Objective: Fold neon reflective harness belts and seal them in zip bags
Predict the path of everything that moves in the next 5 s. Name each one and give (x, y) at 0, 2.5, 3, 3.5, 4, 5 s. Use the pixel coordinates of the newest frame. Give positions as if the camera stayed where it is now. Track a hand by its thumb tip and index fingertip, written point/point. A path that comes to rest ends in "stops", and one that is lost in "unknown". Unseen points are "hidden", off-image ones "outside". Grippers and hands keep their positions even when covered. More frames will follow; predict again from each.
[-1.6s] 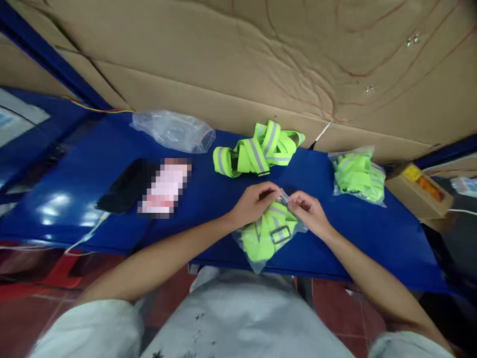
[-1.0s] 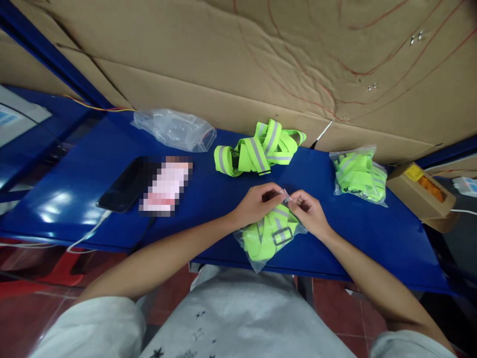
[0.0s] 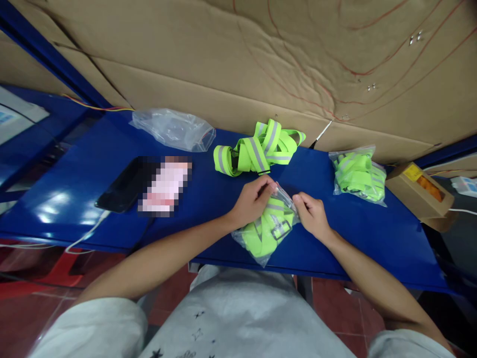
neon reflective belt in a clear zip bag: (267, 226) (318, 166) stops
neon reflective harness belt with black buckle: (242, 157) (237, 146) (291, 206) (282, 207) (279, 211) (282, 208)
left hand: (279, 185)/(275, 195) (228, 128)/(222, 127) (267, 200)/(299, 189) (267, 208)/(269, 197) (273, 210)/(274, 197) (275, 204)/(273, 193)
right hand: (293, 195)/(301, 212) (297, 199)/(290, 197) (295, 219)/(307, 188) (298, 209)/(289, 205) (276, 231)/(268, 210) (282, 208)/(286, 190)

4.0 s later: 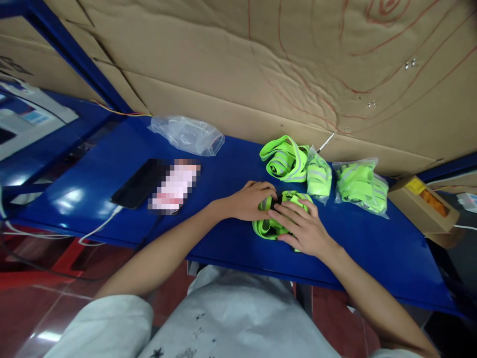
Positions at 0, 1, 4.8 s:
neon reflective harness belt with black buckle: (280, 216) (283, 213) (287, 203)
left hand: (274, 215)/(277, 203) (277, 209)/(276, 199) (180, 131)/(164, 72)
right hand: (276, 235)/(270, 214) (284, 214)/(288, 197) unknown

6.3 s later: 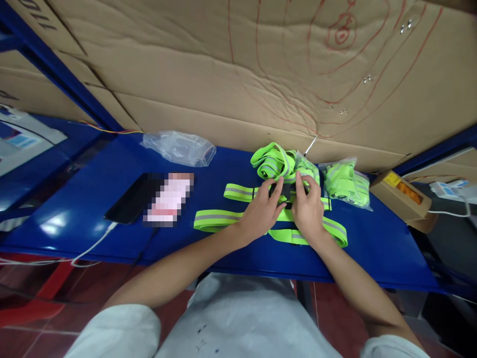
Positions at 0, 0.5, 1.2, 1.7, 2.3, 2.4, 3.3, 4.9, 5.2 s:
neon reflective harness belt with black buckle: (283, 213) (277, 213) (276, 211) (282, 215) (285, 230) (285, 231) (288, 228) (280, 222) (281, 222)
left hand: (285, 204)/(284, 179) (282, 200)/(288, 177) (278, 199)/(285, 173) (286, 218)/(284, 171) (278, 229)/(285, 211) (272, 231)/(282, 218) (277, 222)/(285, 204) (291, 205)/(289, 210) (292, 212)/(291, 198)
right hand: (300, 197)/(296, 171) (285, 202)/(289, 176) (277, 207)/(290, 177) (293, 206)/(293, 207) (308, 227)/(294, 218) (308, 228)/(295, 221) (311, 218)/(305, 218) (302, 193)/(286, 200) unknown

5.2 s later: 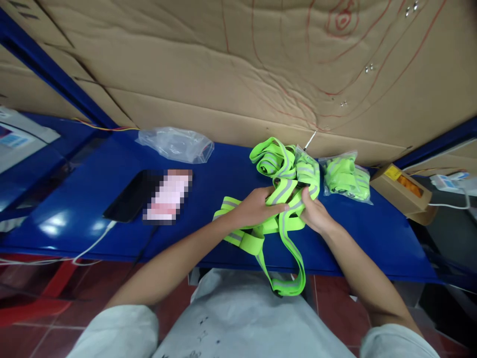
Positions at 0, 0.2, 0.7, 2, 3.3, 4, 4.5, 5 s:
neon reflective harness belt with black buckle: (281, 217) (279, 218) (277, 217) (291, 221) (277, 226) (271, 229) (273, 226) (281, 222)
left hand: (292, 207)/(291, 193) (295, 211)/(291, 198) (298, 210)/(299, 202) (301, 220)/(306, 215) (289, 206)/(294, 212) (288, 211)/(287, 198) (290, 217)/(287, 207) (299, 229)/(304, 195)

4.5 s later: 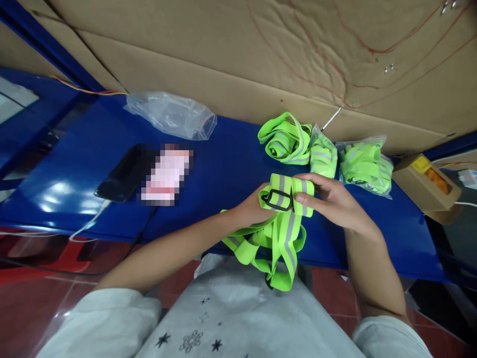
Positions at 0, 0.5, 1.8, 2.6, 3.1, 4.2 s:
neon reflective harness belt with black buckle: (282, 219) (294, 218) (353, 177) (344, 166) (318, 184) (308, 186)
left hand: (303, 211)/(298, 198) (318, 230)/(324, 187) (257, 224)/(258, 202) (338, 188)/(329, 178) (328, 202)/(324, 193) (318, 210)/(313, 198)
right hand: (293, 199)/(290, 182) (323, 202)/(329, 179) (412, 158)/(404, 149) (387, 148)/(401, 119) (344, 154)/(353, 138) (332, 160)/(339, 143)

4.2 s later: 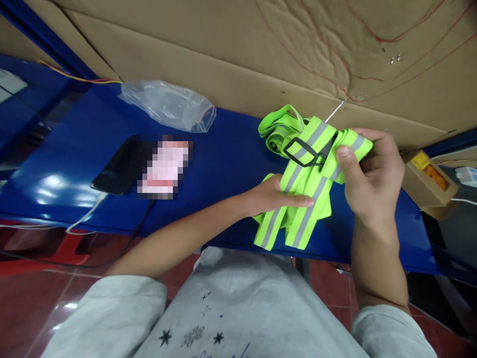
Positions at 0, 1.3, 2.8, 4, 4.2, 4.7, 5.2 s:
neon reflective harness belt with black buckle: (309, 179) (307, 185) (288, 192) (303, 174) (303, 176) (299, 190) (292, 184)
left hand: (319, 203)/(314, 192) (323, 207)/(317, 197) (304, 191)/(305, 174) (304, 199)/(304, 173) (309, 207)/(308, 186) (314, 213)/(319, 207) (318, 184)/(323, 176)
right hand: (336, 152)/(343, 135) (339, 152)/(349, 136) (298, 189)/(303, 162) (302, 173)/(322, 154) (301, 175)/(313, 145) (309, 181)/(306, 154) (305, 191)/(289, 169)

